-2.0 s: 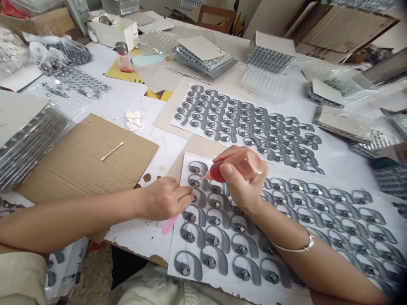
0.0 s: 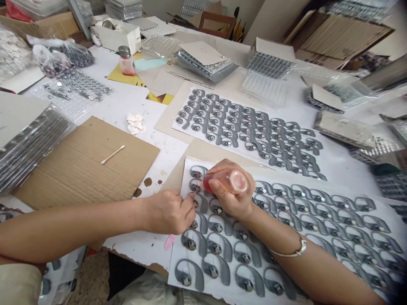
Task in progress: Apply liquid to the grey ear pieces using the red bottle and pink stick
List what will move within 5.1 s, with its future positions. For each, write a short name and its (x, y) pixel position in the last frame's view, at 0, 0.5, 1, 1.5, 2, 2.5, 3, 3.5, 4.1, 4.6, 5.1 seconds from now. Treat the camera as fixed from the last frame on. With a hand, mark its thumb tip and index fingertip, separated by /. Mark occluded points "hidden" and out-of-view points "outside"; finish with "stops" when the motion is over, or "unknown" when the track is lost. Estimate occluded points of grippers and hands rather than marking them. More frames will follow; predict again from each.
red squeeze bottle: (224, 180) (226, 184) (226, 183) (253, 149) (245, 185) (241, 196) (238, 195) (237, 198) (237, 201) (237, 204) (236, 205)
pink stick: (180, 221) (179, 222) (177, 220) (178, 218) (176, 216) (175, 217) (175, 218) (175, 218) (175, 218) (173, 212) (173, 210)
left hand: (191, 209)/(190, 206) (191, 208)/(188, 207) (188, 206)/(187, 206) (188, 204)/(186, 206) (187, 203)/(183, 205) (187, 204)/(184, 205) (186, 201)/(184, 205) (185, 203)/(183, 205) (184, 202)/(181, 207) (185, 199)/(181, 203) (186, 198)/(184, 201)
right hand: (209, 179)/(212, 176) (210, 181)/(213, 180) (210, 181)/(214, 179) (265, 131)/(252, 144) (225, 185)/(233, 171) (223, 194)/(227, 182) (220, 193)/(225, 181) (219, 196)/(223, 185) (218, 197)/(222, 187) (218, 199)/(222, 189) (217, 201)/(221, 190)

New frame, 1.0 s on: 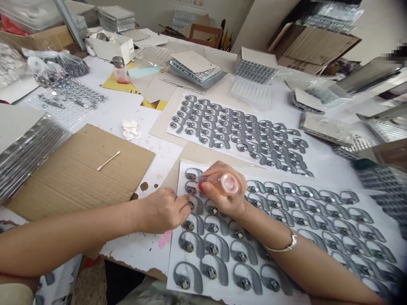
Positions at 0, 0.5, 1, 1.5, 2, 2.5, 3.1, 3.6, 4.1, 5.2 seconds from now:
red squeeze bottle: (218, 183) (241, 150) (235, 184) (233, 195) (229, 194) (229, 197) (229, 200) (229, 203) (228, 204) (226, 206)
pink stick: (174, 223) (174, 221) (173, 219) (172, 219) (171, 221) (172, 221) (172, 221) (170, 215) (169, 213) (167, 203)
left hand: (184, 208)/(183, 209) (184, 206)/(182, 208) (183, 205)/(179, 208) (183, 206)/(180, 207) (182, 203)/(180, 207) (181, 205)/(179, 208) (180, 204)/(177, 209) (181, 201)/(178, 205) stops
right hand: (203, 182)/(207, 180) (249, 133)/(239, 145) (217, 185)/(224, 172) (216, 194)/(219, 183) (214, 194)/(217, 182) (212, 197)/(215, 185) (212, 197)/(215, 187) (212, 199)/(215, 189) (211, 201)/(214, 191) (209, 203)/(211, 193)

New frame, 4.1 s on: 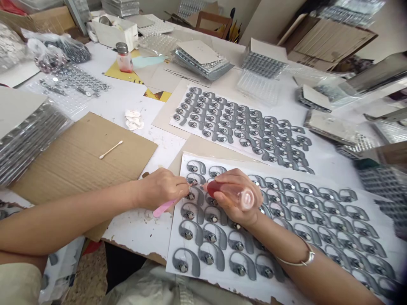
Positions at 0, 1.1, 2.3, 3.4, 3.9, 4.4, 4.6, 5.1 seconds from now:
red squeeze bottle: (230, 194) (228, 196) (226, 198) (261, 155) (265, 144) (255, 160) (254, 153) (226, 151)
pink stick: (170, 202) (169, 193) (169, 189) (169, 194) (176, 191) (171, 191) (180, 191) (178, 196)
left hand: (183, 191)/(181, 194) (184, 190)/(185, 192) (186, 189)/(185, 191) (185, 191)/(185, 193) (191, 183)/(193, 185) (190, 181)/(189, 184) (191, 180)/(191, 182) (186, 181)/(186, 183)
right hand: (213, 191)/(217, 181) (211, 193)/(214, 183) (209, 196)/(212, 183) (273, 140)/(252, 150) (276, 131)/(259, 135) (266, 141)/(262, 153) (261, 138)/(253, 148) (221, 143)/(218, 150)

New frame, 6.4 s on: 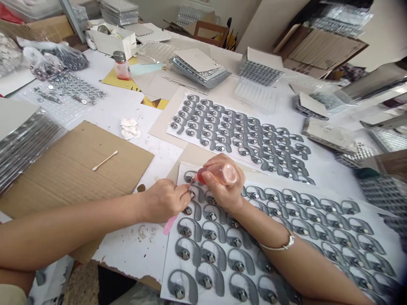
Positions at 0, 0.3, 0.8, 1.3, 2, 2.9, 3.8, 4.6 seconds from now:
red squeeze bottle: (218, 175) (218, 175) (220, 175) (220, 177) (221, 177) (223, 178) (222, 182) (223, 182)
pink stick: (176, 213) (176, 212) (176, 212) (176, 213) (176, 212) (175, 212) (173, 207) (170, 201)

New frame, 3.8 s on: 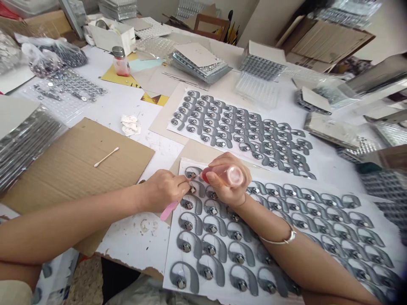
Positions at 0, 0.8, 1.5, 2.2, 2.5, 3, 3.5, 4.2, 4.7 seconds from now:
red squeeze bottle: (223, 175) (224, 176) (222, 177) (220, 179) (222, 179) (220, 179) (218, 178) (249, 140) (282, 142)
pink stick: (174, 202) (172, 196) (169, 190) (169, 186) (169, 185) (169, 184) (169, 184) (167, 189) (167, 184)
left hand: (185, 189)/(181, 190) (184, 186)/(184, 186) (184, 184)/(185, 185) (184, 182)/(185, 184) (184, 183)/(185, 183) (184, 183)/(187, 182) (184, 182)/(186, 182) (184, 186)/(184, 187) (186, 184)/(185, 181)
right hand: (206, 172)/(209, 174) (208, 171)/(210, 174) (206, 173)/(209, 176) (204, 175)/(206, 177) (206, 176)/(207, 177) (205, 176)/(206, 177) (203, 175)/(204, 177) (266, 121)/(252, 134) (313, 125)/(268, 133)

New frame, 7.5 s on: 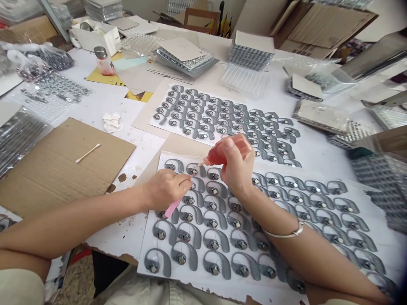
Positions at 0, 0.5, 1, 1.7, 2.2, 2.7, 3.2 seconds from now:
red squeeze bottle: (225, 152) (218, 162) (216, 163) (218, 163) stops
right hand: (225, 139)/(222, 152) (205, 158)/(207, 164) (202, 159)/(205, 165) (204, 160)/(206, 165) stops

